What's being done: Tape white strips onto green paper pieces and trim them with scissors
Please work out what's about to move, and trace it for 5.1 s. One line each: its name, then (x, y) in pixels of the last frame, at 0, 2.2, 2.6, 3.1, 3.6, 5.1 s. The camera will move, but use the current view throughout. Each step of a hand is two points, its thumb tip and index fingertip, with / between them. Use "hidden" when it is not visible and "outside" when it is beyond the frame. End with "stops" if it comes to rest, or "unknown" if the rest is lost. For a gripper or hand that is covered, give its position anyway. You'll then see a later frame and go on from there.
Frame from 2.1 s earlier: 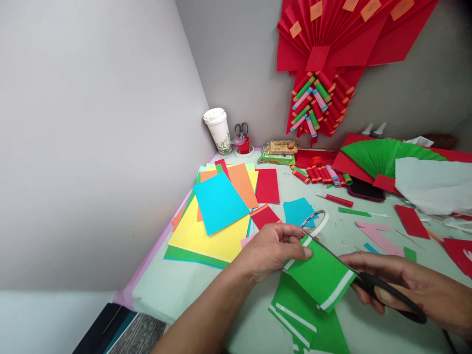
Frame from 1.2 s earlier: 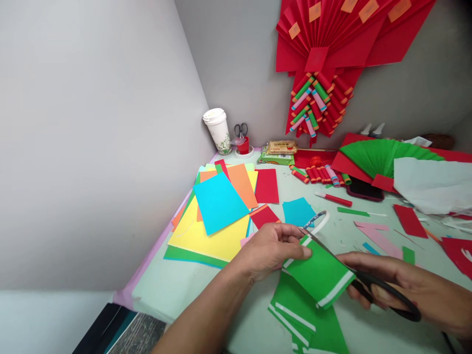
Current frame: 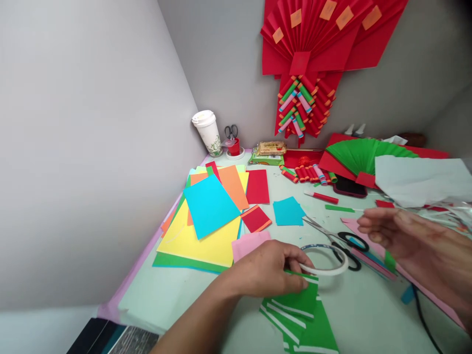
roll of white tape: (324, 260) (337, 219) (315, 251) (319, 254) (319, 258) hidden
stack of green paper pieces: (304, 325) (304, 325) (304, 325) (314, 324) (306, 307) (300, 305)
left hand: (312, 291)/(316, 277) (284, 259)/(277, 242) (298, 316)/(286, 281) outside/(306, 292) (320, 343)/(312, 293) (317, 346)/(299, 283)

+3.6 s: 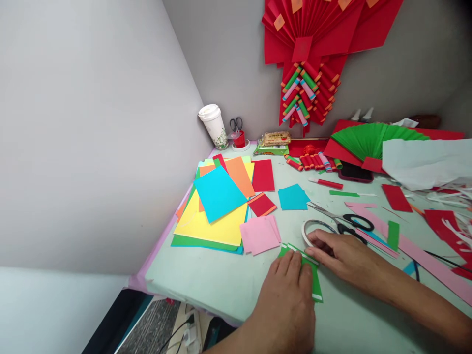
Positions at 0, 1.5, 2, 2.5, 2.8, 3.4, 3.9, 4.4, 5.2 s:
roll of white tape: (320, 236) hidden (329, 258) (326, 253) (340, 224) (334, 220) (323, 227) (325, 226) (333, 224)
stack of green paper pieces: (306, 276) (301, 275) (301, 272) (299, 269) (300, 247) (303, 239) (304, 237) (303, 235) (309, 233)
left hand: (319, 305)/(313, 267) (316, 308)/(301, 258) (288, 288)/(298, 257) (295, 291)/(301, 258) (301, 243)/(310, 240) (304, 248)/(306, 237) (295, 250)/(299, 222) (292, 245)/(293, 217) (298, 242)/(306, 236)

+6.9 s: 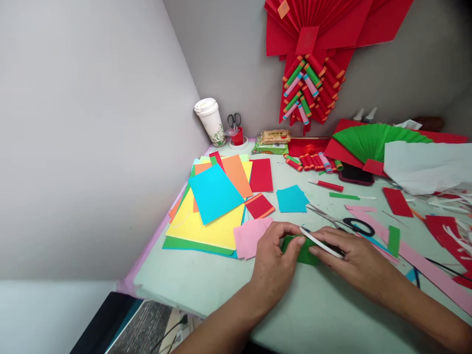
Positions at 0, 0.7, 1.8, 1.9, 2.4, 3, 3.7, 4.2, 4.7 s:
roll of white tape: (322, 243) (327, 234) (329, 233) (330, 232) (358, 219) (325, 236) (322, 240) (340, 230) (341, 229)
stack of green paper pieces: (303, 250) (304, 241) (306, 242) (307, 241) (326, 220) (305, 243) (304, 243) (306, 237) (316, 236)
left hand: (302, 239)/(302, 235) (285, 229)/(287, 232) (293, 229)/(291, 240) (292, 229)/(290, 239) (278, 222)/(279, 232) (288, 228)/(290, 236) (294, 248)/(297, 247) (280, 242)/(301, 239) (286, 227)/(290, 215)
right hand: (309, 246)/(296, 241) (316, 238)/(314, 241) (320, 231)/(312, 236) (321, 229)/(312, 233) (341, 212)/(334, 215) (315, 233)/(312, 244) (312, 245)/(302, 239) (338, 215)/(321, 216) (322, 230)/(322, 237)

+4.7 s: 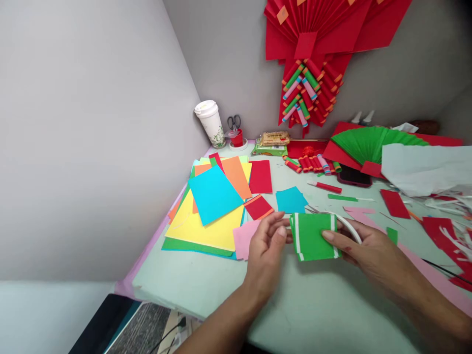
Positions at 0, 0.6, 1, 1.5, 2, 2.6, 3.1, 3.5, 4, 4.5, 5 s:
roll of white tape: (340, 230) (334, 230) (334, 231) (334, 236) (334, 232) (334, 228) (329, 240) (327, 247) (325, 242) (357, 236) (344, 222)
stack of green paper pieces: (315, 237) (308, 244) (308, 242) (308, 249) (307, 249) (314, 266) (306, 251) (302, 268) (302, 274) stops
green paper piece with white strips: hidden hidden hidden hidden hidden hidden hidden hidden (301, 264) (307, 245) (309, 234)
left hand: (286, 228)/(289, 216) (317, 252)/(310, 241) (314, 243)/(312, 246) (299, 231)/(308, 245) (299, 235)/(297, 244) (309, 251)/(295, 263) (314, 248)/(321, 255) (298, 233)/(292, 234) (293, 260)/(289, 255) (294, 249)/(302, 258) (304, 217)/(301, 221)
right hand: (321, 231)/(321, 238) (318, 231)/(320, 239) (320, 232)/(325, 244) (320, 241)/(323, 247) unknown

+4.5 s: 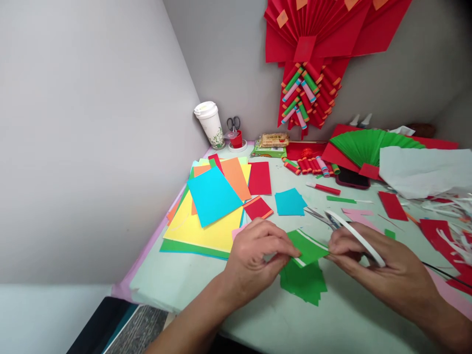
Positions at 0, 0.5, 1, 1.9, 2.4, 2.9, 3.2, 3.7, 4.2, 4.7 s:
roll of white tape: (355, 238) (343, 224) (326, 223) (315, 224) (312, 225) (312, 225) (322, 235) (327, 242) (324, 242) (326, 246)
green paper piece with white strips: (306, 247) (308, 236) (298, 251) (295, 246) (295, 247) (295, 247) (294, 242) (289, 237) (283, 220) (293, 228)
left hand: (293, 251)/(301, 260) (303, 219)/(299, 223) (308, 232)/(298, 241) (309, 233)/(304, 228) (309, 235)/(300, 234) (312, 235)/(300, 235) (305, 225)/(291, 227) (301, 221)/(289, 218) (283, 203)/(289, 204) (295, 210)/(297, 211)
right hand: (328, 252)/(334, 265) (335, 233)/(325, 236) (318, 243)/(312, 252) (311, 244)/(311, 256) (311, 244)/(311, 256) (313, 243)/(310, 254) (316, 241)/(305, 223) (323, 238)/(323, 246) (320, 241)/(317, 248) (320, 243)/(318, 250)

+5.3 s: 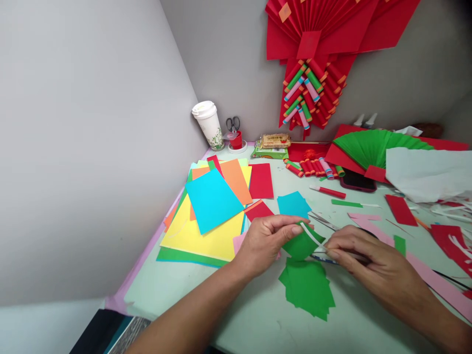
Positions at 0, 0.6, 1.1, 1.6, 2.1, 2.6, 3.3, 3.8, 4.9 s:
roll of white tape: (337, 258) (337, 256) (337, 257) (337, 258) (338, 258) (338, 258) (346, 271) (346, 271) (351, 260)
green paper piece with white strips: (302, 242) (302, 242) (303, 242) (303, 242) (304, 242) (301, 241) (302, 240) (303, 244) (308, 252)
left hand: (304, 227)/(312, 224) (305, 228)/(315, 226) (304, 228)/(313, 227) (307, 229)/(315, 228) (305, 228)/(313, 230) (301, 224)/(305, 231) (297, 220)/(300, 224) (297, 220)/(300, 228) (300, 223)/(300, 234)
right hand: (329, 250)/(327, 258) (327, 251)/(326, 259) (328, 252)/(326, 259) (327, 250)/(327, 257) (327, 249)/(326, 258) (329, 249)/(323, 248) (342, 257)/(331, 251) (342, 255)/(335, 259) (336, 253)/(337, 263)

